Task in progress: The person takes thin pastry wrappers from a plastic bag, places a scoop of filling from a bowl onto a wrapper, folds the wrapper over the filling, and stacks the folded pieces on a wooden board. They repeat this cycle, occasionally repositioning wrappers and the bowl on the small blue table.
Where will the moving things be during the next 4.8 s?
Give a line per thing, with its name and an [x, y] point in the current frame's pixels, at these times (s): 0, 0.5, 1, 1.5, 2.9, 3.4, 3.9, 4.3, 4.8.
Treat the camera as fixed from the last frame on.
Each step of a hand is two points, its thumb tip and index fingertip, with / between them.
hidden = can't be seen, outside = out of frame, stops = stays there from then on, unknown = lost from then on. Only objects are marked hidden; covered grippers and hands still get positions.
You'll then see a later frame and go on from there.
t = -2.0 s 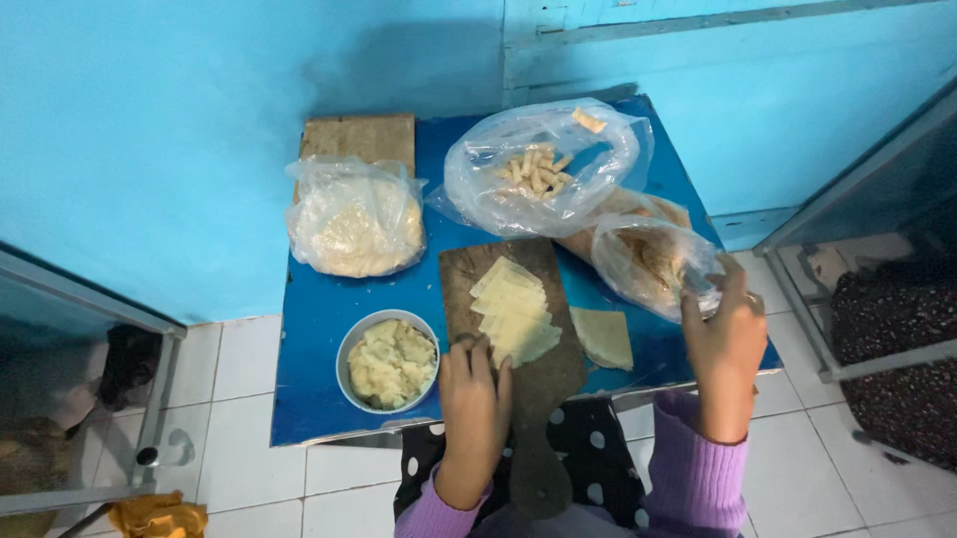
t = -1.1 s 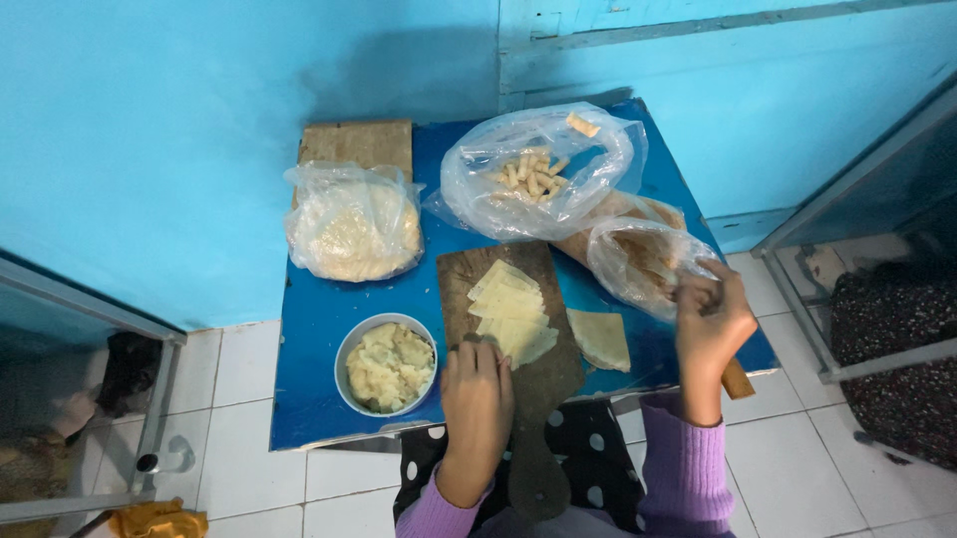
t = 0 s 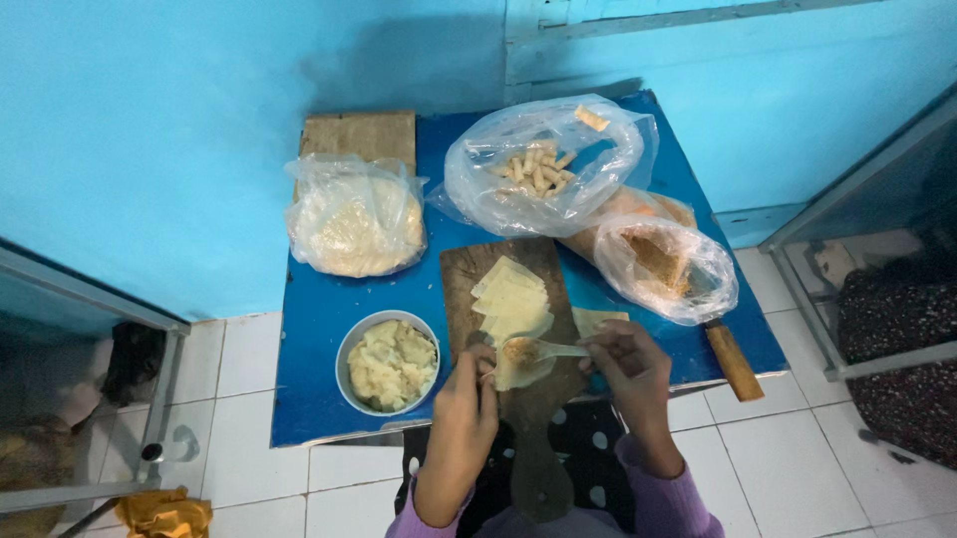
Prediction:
small plastic spoon: [544, 350] [537, 351] [537, 356] [538, 355] [673, 280] stops
left hand: [489, 377]/[488, 356] [488, 367]/[480, 345] [504, 368]/[477, 335] [494, 378]/[470, 336] [510, 382]/[504, 359] [514, 382]/[509, 354] [517, 395]/[511, 370] [501, 390]/[512, 369] [503, 376]/[507, 362]
right hand: [595, 350]/[602, 328] [592, 359]/[598, 339] [593, 362]/[595, 347] [593, 359]/[596, 339] [556, 364]/[568, 327] [530, 378]/[536, 353] [538, 387]/[528, 356] [535, 394]/[531, 362] [529, 368]/[517, 348]

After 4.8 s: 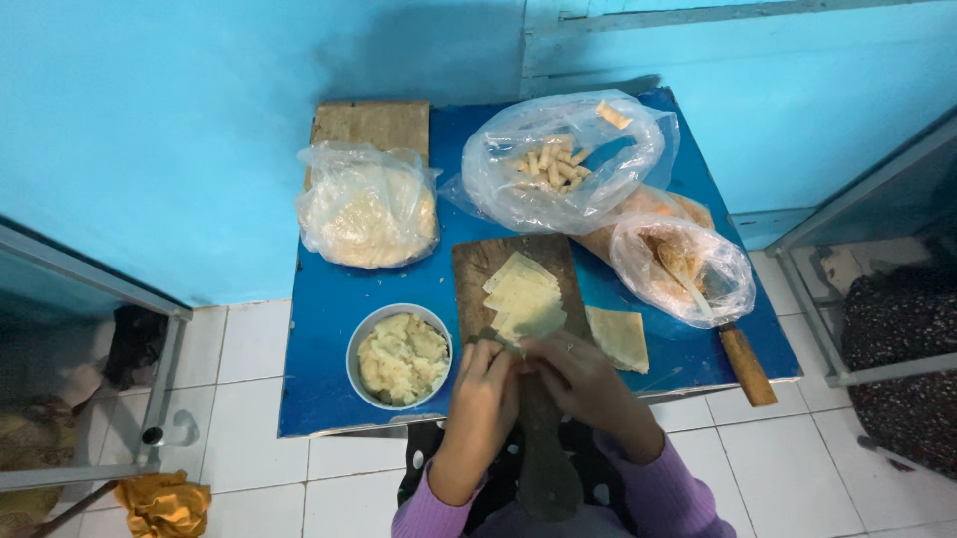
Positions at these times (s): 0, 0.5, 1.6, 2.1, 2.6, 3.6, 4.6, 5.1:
thin pastry wrapper: [522, 359] [517, 350] [510, 337] [527, 331] [618, 172] hidden hidden hidden
thin pastry wrapper: [529, 323] [529, 323] [529, 323] [529, 323] [529, 323] [535, 325] [529, 362] [529, 362]
left hand: [511, 373]/[515, 358] [507, 367]/[516, 358] [503, 353]/[495, 317] [520, 353]/[502, 312] [538, 357]/[517, 316] [514, 334]/[502, 326] [508, 374]/[504, 355] [507, 373]/[501, 351]
right hand: [536, 365]/[526, 345] [533, 361]/[519, 323] [530, 350]/[512, 317] [543, 341]/[550, 289] [621, 195]/[674, 128] [692, 238]/[714, 197] [707, 273]/[721, 250] [717, 281]/[732, 259]

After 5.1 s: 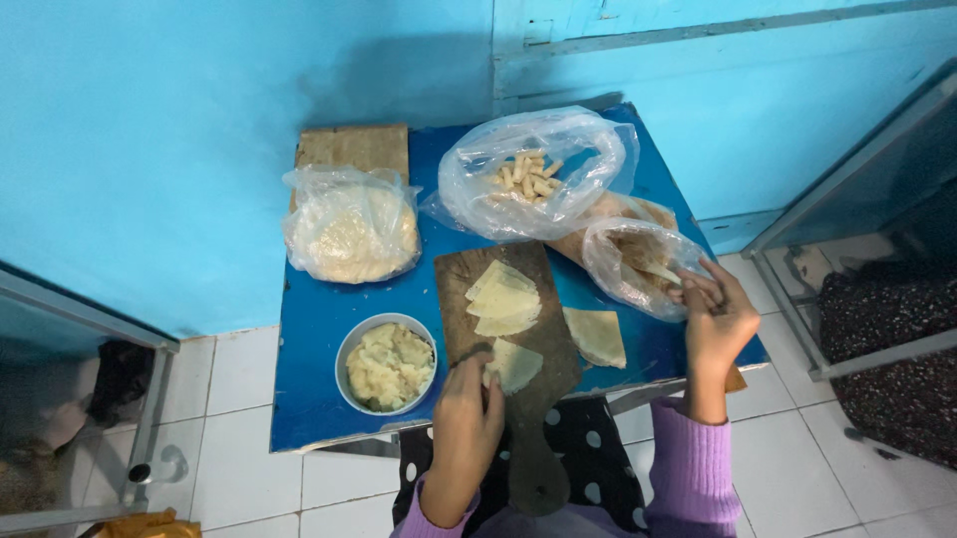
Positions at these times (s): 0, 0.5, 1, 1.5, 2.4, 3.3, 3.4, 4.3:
small plastic spoon: [671, 278] [652, 315] [534, 357] [528, 368] [657, 277] stops
left hand: [495, 379]/[488, 358] [491, 376]/[485, 356] [484, 371]/[474, 351] [481, 377]/[469, 351] [502, 382]/[491, 361] [502, 388]/[505, 371] [502, 389]/[505, 371] [510, 408]/[504, 374]
right hand: [690, 280]/[702, 258] [698, 336]/[713, 307] [581, 366]/[586, 331] [582, 378]/[578, 372] [677, 292]/[687, 263] [530, 374]/[534, 331] [525, 377]/[531, 334] [524, 381]/[520, 339]

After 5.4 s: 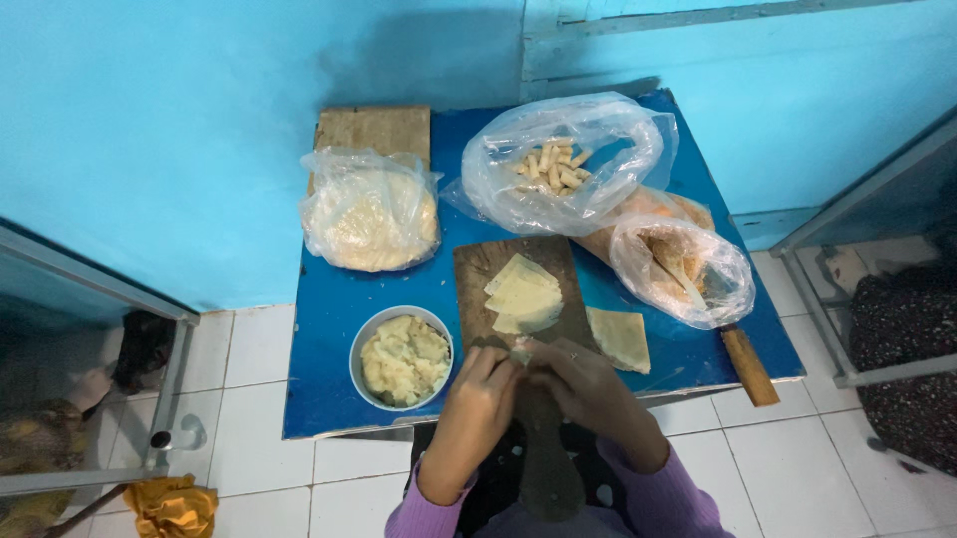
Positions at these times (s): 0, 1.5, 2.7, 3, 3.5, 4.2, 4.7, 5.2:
small plastic spoon: [683, 279] [683, 279] [683, 279] [683, 279] [695, 277] [707, 281] [676, 317] [540, 361]
thin pastry wrapper: [520, 353] [518, 332] hidden hidden hidden hidden hidden hidden
thin pastry wrapper: [526, 318] [526, 318] [526, 318] [533, 309] [536, 352] [531, 366] [527, 369] [526, 372]
left hand: [512, 380]/[518, 365] [513, 349]/[508, 319] [519, 329]/[501, 316] [518, 315]/[503, 302] [516, 355]/[508, 339] [510, 370]/[499, 356] [506, 371]/[495, 350] [498, 374]/[488, 343]
right hand: [536, 378]/[525, 343] [539, 353]/[530, 319] [687, 264]/[720, 224] [711, 302]/[735, 277] [721, 280]/[732, 267] [720, 276]/[747, 267] [724, 334]/[743, 318] [589, 372]/[599, 353]

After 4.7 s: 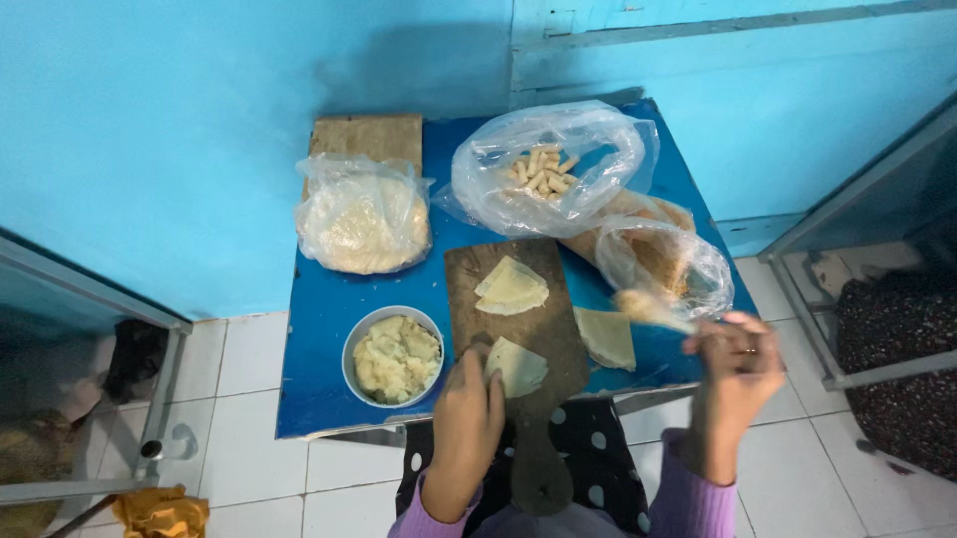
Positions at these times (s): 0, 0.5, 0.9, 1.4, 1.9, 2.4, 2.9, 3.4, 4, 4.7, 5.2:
small plastic spoon: [661, 315] [530, 361] [529, 360] [630, 325] [666, 276] stops
left hand: [498, 372]/[487, 351] [489, 374]/[479, 344] [491, 376]/[472, 341] [489, 379]/[491, 361] [498, 385]/[497, 371] [501, 387]/[502, 373] [503, 394]/[507, 375] [504, 390]/[503, 362] [510, 409]/[505, 379] [496, 379]/[499, 370] [497, 392]/[503, 379]
right hand: [709, 333]/[727, 318] [579, 373]/[589, 354] [580, 376]/[591, 360] [670, 343]/[689, 334] [650, 314]/[680, 294] [541, 379]/[548, 335] [532, 374]/[538, 337] [523, 390]/[523, 359] [525, 391]/[519, 361] [523, 376]/[515, 342] [523, 381]/[516, 348]

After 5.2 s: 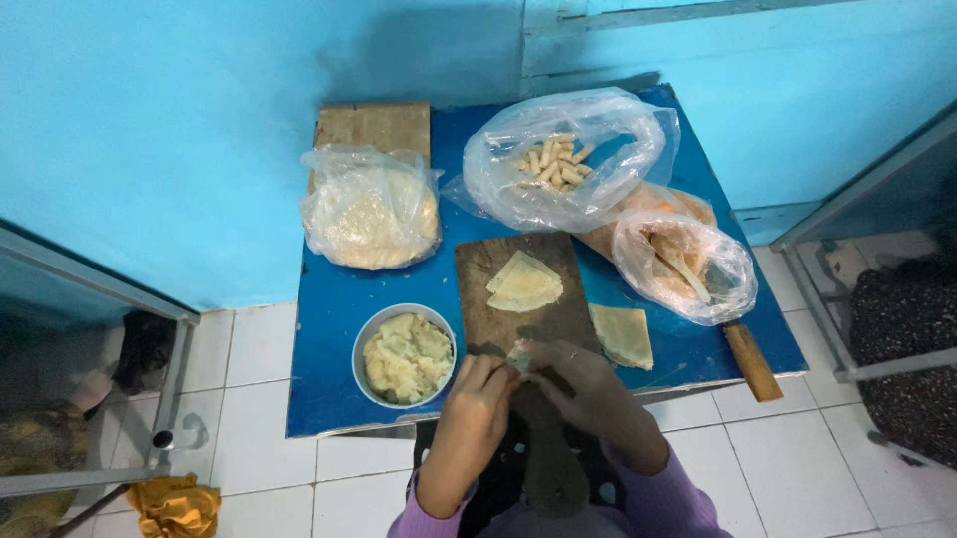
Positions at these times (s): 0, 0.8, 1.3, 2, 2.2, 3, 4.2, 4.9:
small plastic spoon: [685, 271] [685, 271] [685, 271] [685, 271] [685, 271] [684, 274] [711, 278] [562, 358]
thin pastry wrapper: [519, 360] [513, 347] [517, 340] [531, 356] [538, 357] hidden hidden hidden
thin pastry wrapper: [525, 281] [525, 281] [525, 281] [525, 281] [525, 281] [529, 280] [527, 349] [528, 348]
left hand: [508, 389]/[515, 376] [510, 369]/[512, 360] [509, 360]/[510, 348] [534, 367]/[508, 345] [541, 371]/[514, 346] [514, 293]/[493, 282] [506, 373]/[478, 321] [505, 373]/[495, 340]
right hand: [534, 378]/[527, 345] [525, 373]/[514, 339] [538, 365]/[522, 333] [546, 364]/[541, 313] [553, 364]/[545, 314] [702, 288]/[717, 265] [734, 284]/[762, 262] [609, 362]/[620, 336]

